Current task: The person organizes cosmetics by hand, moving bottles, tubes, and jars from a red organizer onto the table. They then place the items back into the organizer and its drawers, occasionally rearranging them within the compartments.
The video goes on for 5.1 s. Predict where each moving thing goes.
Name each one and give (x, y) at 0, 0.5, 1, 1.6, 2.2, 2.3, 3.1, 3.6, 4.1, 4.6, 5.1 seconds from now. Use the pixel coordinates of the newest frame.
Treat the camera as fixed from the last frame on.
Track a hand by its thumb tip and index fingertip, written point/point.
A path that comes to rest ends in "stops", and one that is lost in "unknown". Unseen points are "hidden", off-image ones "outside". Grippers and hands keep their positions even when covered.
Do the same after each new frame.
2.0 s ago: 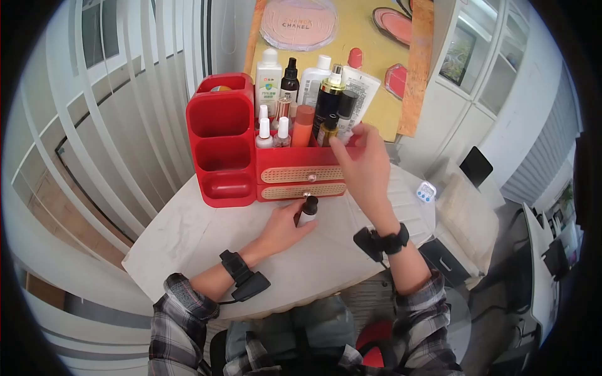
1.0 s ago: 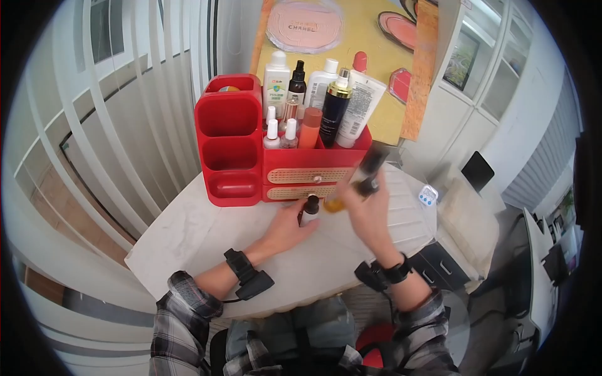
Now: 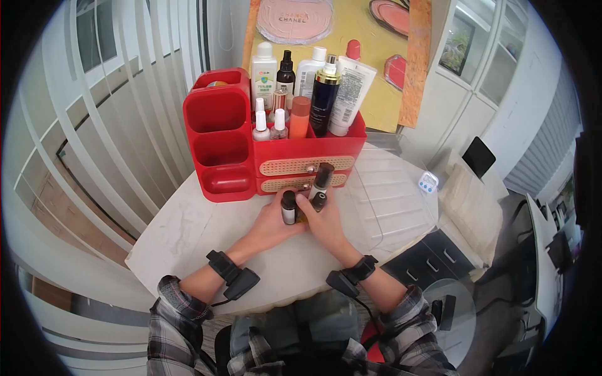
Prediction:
small brown bottle with white label: (289, 208) (296, 205) (346, 216) (357, 178) stops
amber bottle with black cap: (311, 207) (310, 209) (369, 223) (368, 179) (367, 187) (371, 194) (375, 195) (367, 182) stops
slim white bottle with dark cap: (321, 182) (308, 185) (367, 173) (364, 155) (362, 158) (362, 157) (364, 167) stops
white squeeze tube: (350, 95) (350, 95) (350, 95) (350, 95) (350, 95) (350, 95) (350, 95) (350, 95) (342, 91) (393, 99) (387, 171)
left hand: (308, 224)/(295, 191) (312, 237)/(303, 188) (320, 239)/(317, 201) (318, 230)/(316, 211) (318, 232)/(317, 211) stops
right hand: (299, 197)/(314, 183) (286, 211)/(301, 191) (351, 197)/(355, 183) (353, 163)/(371, 159) (348, 158)/(366, 152) (349, 160)/(365, 151) (371, 182)/(387, 177) (369, 169)/(378, 164) (340, 103)/(348, 100) (407, 98)/(403, 101) (389, 163)/(393, 176)

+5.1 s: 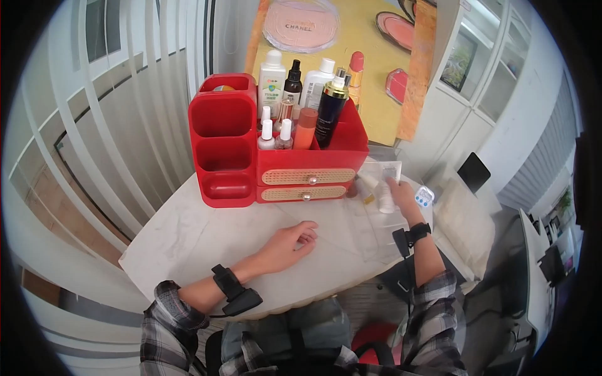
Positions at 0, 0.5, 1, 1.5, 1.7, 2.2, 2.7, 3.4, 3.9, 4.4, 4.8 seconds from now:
navy bottle with gold collar: (331, 111) (331, 111) (333, 105) (399, 133) (387, 175) (382, 172) (380, 181) stops
clear nail polish with white cap: (266, 137) (266, 137) (266, 137) (266, 137) (266, 137) (266, 137) (266, 137) (266, 136) (267, 131) (196, 212) (196, 212)
clear nail polish with white cap: (284, 136) (284, 136) (284, 136) (284, 136) (284, 136) (284, 136) (284, 136) (281, 136) (287, 134) (217, 220) (214, 221)
orange cylindrical bottle: (305, 129) (305, 129) (305, 129) (305, 129) (305, 129) (305, 129) (305, 129) (292, 124) (266, 152) (241, 180) (223, 201)
left hand: (313, 245)/(317, 227) (313, 246)/(316, 229) (312, 246)/(314, 229) (312, 245)/(316, 229) (312, 245)/(316, 229) (313, 245)/(315, 230) (312, 245)/(315, 230) (312, 246)/(316, 229) (309, 245)/(314, 229) (311, 252)/(316, 232) (303, 264)/(309, 248)
right hand: (388, 177)/(391, 189) (383, 144)/(392, 138) (314, 125)/(334, 120) (383, 141)/(394, 144) (381, 182)/(395, 189) (380, 179)/(392, 174) (300, 134)/(323, 104) (262, 132)/(270, 125) (274, 114)/(284, 106) (198, 208)/(198, 195) (198, 208)/(198, 198)

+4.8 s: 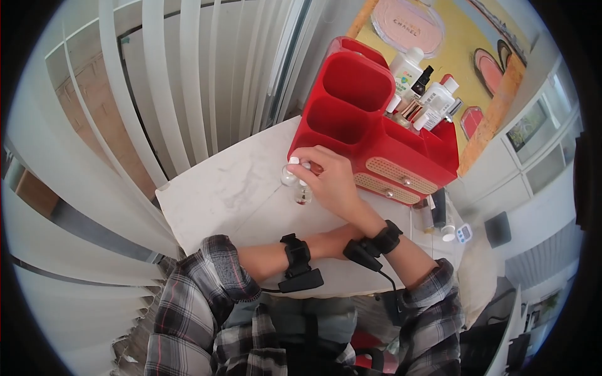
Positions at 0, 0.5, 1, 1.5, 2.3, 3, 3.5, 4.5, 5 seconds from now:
clear nail polish with white cap: (291, 173) (297, 180) (300, 181) (298, 176) stops
orange cylindrical bottle: (317, 170) (324, 180) (327, 186) (327, 189) (325, 199) (337, 213) (344, 189) (341, 180) (341, 180)
left hand: (364, 260)/(374, 246) (363, 258)/(381, 236) (365, 250)/(376, 244) (368, 249)/(384, 237) (368, 248)/(382, 238) (375, 251)/(377, 239) (373, 250)/(386, 235) (374, 247)/(387, 232) (374, 246)/(388, 230)
right hand: (292, 169)/(295, 158) (302, 182)/(303, 168) (309, 186)/(308, 170) (311, 190)/(315, 170) (315, 200)/(325, 179) (338, 222)/(333, 204) (345, 195)/(349, 176) (432, 114)/(445, 107) (437, 114)/(439, 113)

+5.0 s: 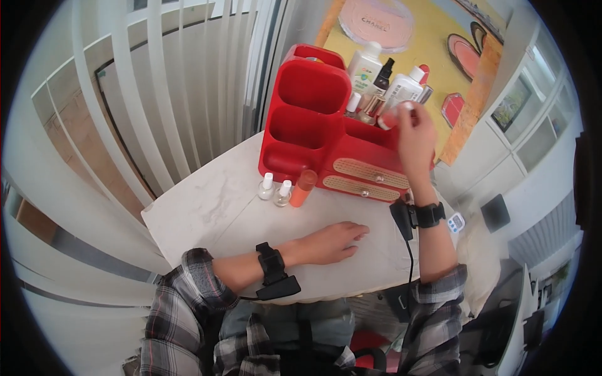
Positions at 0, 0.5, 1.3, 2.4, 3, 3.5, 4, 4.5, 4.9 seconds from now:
pink nail polish with white cap: (392, 118) (264, 206) (258, 203) stops
glass bottle with rose-gold cap: (371, 110) (371, 110) (370, 110) (233, 202) (236, 212) stops
yellow-green nail polish with white cap: (353, 104) (353, 104) (353, 104) (353, 104) (353, 104) (354, 106) (242, 161) (218, 218) (217, 221)
left hand: (354, 248)/(366, 230) (354, 252)/(370, 232) (355, 250)/(366, 231) (346, 245)/(364, 228) (353, 251)/(364, 236) (351, 247)/(364, 229) (347, 247)/(360, 234) (349, 247)/(363, 229) (348, 252)/(357, 242)
right hand: (401, 106)/(405, 104) (266, 205)/(267, 195) (379, 107)/(387, 106) (235, 200)/(240, 194) (314, 125)/(314, 123) (353, 103)/(356, 98) (253, 160)/(256, 139) (214, 217)/(214, 208) (252, 173)/(251, 154)

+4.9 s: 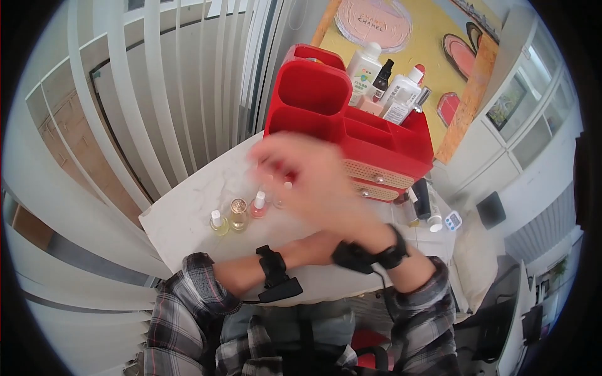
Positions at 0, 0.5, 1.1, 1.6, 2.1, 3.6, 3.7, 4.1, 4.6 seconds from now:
square pink perfume bottle: (372, 103) (376, 100) (371, 103) (368, 102) (366, 101) (187, 244) (189, 238) (200, 232) hidden
left hand: (349, 252)/(357, 242) (353, 249)/(365, 232) (354, 249)/(366, 232) unknown
right hand: (257, 176)/(255, 157) (370, 99)/(375, 92) (369, 99)/(378, 93) (365, 105)/(373, 103) (370, 101)/(375, 101) (337, 247)/(332, 235) (336, 249)/(332, 239) (347, 253)/(344, 246) (351, 254)/(349, 248)

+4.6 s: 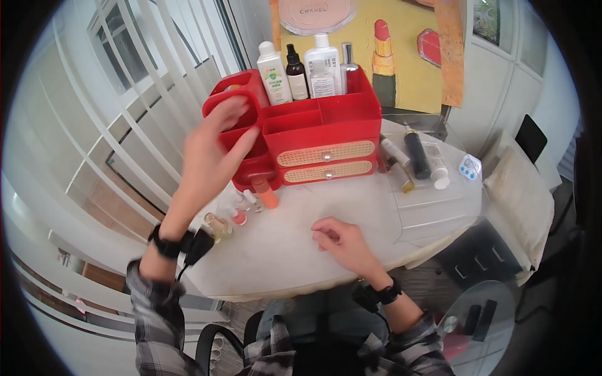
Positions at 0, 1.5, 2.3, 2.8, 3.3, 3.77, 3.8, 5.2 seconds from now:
small clear bottle with white label: (322, 82) (415, 125) (409, 129) (403, 132) stops
white bottle with green logo: (274, 75) (274, 75) (274, 75) (276, 76) (274, 76) (258, 39) (253, 33) (162, 235)
left hand: (250, 132)/(243, 99) (425, 130)/(410, 105) (419, 141)/(408, 109) (289, 52)/(258, 32) (283, 64)/(256, 46) (262, 20)/(227, 7) (258, 14)/(221, 2) (156, 229)/(138, 218)

